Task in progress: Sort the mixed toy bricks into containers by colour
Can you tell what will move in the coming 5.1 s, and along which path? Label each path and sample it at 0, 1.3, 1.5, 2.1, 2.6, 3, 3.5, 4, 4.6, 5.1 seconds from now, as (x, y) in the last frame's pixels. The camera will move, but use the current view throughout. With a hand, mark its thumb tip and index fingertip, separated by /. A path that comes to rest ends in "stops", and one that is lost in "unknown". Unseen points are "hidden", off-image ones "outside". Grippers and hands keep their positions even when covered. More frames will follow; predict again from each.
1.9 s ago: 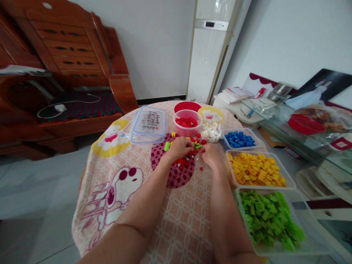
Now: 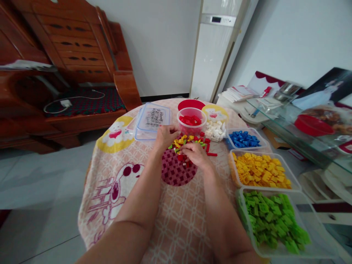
left hand: (179, 133)/(179, 134) (173, 150)/(175, 152) (176, 144)/(176, 146) (186, 139)/(185, 141) (190, 138)/(189, 141) (193, 137)/(191, 140) (192, 136)/(188, 142) (183, 156)/(188, 155) (179, 152)/(183, 154) (180, 154)/(182, 156)
right hand: (183, 151)/(177, 152) (185, 149)/(186, 151) (187, 144)/(187, 144) (204, 135)/(203, 135) (214, 133)/(216, 130) (194, 138)/(193, 135) (199, 135)/(199, 135) (215, 132)/(218, 131) (191, 152)/(186, 152) (189, 150)/(187, 152)

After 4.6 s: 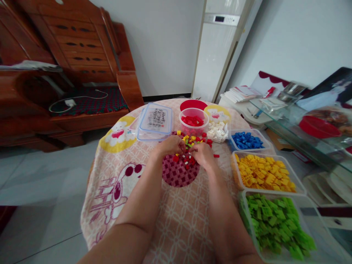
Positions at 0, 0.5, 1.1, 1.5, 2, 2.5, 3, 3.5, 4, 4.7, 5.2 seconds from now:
small white brick: (202, 158) (202, 158) (202, 158) (202, 158) (202, 158) (202, 158) (202, 158) (202, 158) (202, 158) (203, 158) (201, 144)
left hand: (180, 153)/(185, 154) (182, 155)/(184, 157) (186, 149)/(187, 152) (192, 143)/(191, 145) (194, 139)/(190, 145) (194, 150)/(198, 151) (195, 152)/(197, 154) (197, 141)/(196, 143) (198, 141)/(197, 142) (202, 158)/(204, 159) (201, 146)/(200, 145)
right hand: (193, 152)/(188, 153) (191, 151)/(188, 152) (218, 134)/(221, 132) (204, 139)/(202, 137) (195, 140)/(195, 140) (218, 133)/(220, 132) (210, 135)/(208, 135) (198, 141)/(198, 140) (198, 141)/(199, 141) (218, 135)/(219, 133) (206, 139)/(204, 138)

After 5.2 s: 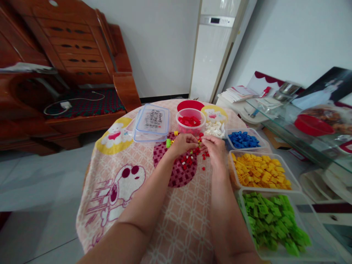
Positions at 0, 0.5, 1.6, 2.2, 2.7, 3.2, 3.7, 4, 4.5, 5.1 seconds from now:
left hand: (198, 147)/(197, 145) (197, 141)/(193, 141) (191, 149)/(192, 148) (193, 144)/(191, 144) (191, 157)/(192, 158) (193, 146)/(193, 148) (196, 141)/(192, 145) (191, 138)/(189, 143) (183, 131)/(181, 135) (183, 130)/(180, 135)
right hand: (202, 139)/(201, 138) (197, 140)/(196, 140) (199, 140)/(198, 140) (197, 140)/(196, 140) (214, 135)/(216, 132) (197, 142)/(196, 141) (195, 142)/(195, 141) (210, 134)/(213, 132) (185, 159)/(186, 161) (185, 160)/(185, 157)

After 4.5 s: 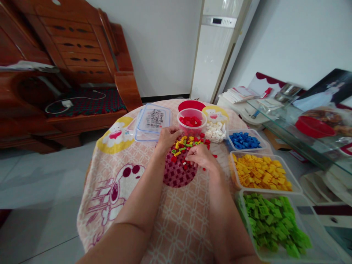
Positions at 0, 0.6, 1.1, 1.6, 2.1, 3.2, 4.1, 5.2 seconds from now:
left hand: (184, 131)/(183, 135) (185, 130)/(181, 135) (183, 130)/(182, 134) (174, 132)/(178, 127) (182, 139)/(183, 136) (187, 142)/(188, 144) (184, 145)/(186, 144) (185, 137)/(188, 139)
right hand: (186, 159)/(187, 161) (185, 160)/(186, 157) (190, 152)/(189, 153) (216, 136)/(220, 131) (214, 138)/(212, 134) (215, 143)/(211, 140) (202, 145)/(198, 144) (184, 144)/(184, 139)

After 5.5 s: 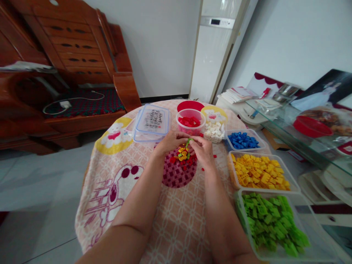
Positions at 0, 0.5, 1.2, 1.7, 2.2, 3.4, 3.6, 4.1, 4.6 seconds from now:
large lime green brick: (189, 140) (175, 138) stops
small red brick: (173, 160) (173, 160) (173, 160) (175, 157) (184, 125) hidden hidden hidden hidden
long thin red brick: (213, 156) (203, 158) stops
left hand: (189, 141)/(192, 141) (187, 139)/(186, 139) (177, 152)/(175, 151) (174, 157)/(175, 155) (186, 126)/(185, 124) (182, 139)/(185, 137) (184, 138)/(187, 137) (201, 141)/(203, 138) (203, 140)/(202, 139)
right hand: (189, 141)/(187, 138) (203, 137)/(200, 138) (205, 140)/(202, 140) (210, 140)/(208, 139) (209, 141)/(206, 140) (209, 141)/(206, 140) (209, 141)/(206, 140) (209, 141)/(206, 140) (212, 143)/(209, 142)

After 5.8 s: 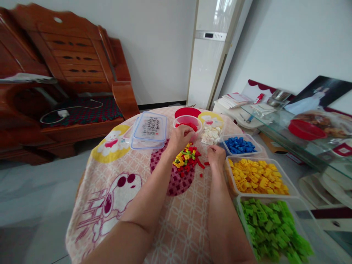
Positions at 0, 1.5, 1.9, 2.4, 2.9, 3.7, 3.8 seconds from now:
left hand: (192, 133)/(193, 135) (184, 144)/(187, 144) (187, 147)/(190, 145) (185, 132)/(188, 126) (190, 139)/(195, 139) (192, 147)/(199, 146) (192, 149)/(199, 148)
right hand: (208, 148)/(206, 148) (205, 148)/(203, 148) (205, 148)/(202, 148) (205, 149)/(203, 148) (193, 152)/(187, 151) (205, 149)/(199, 145) (205, 149)/(200, 145)

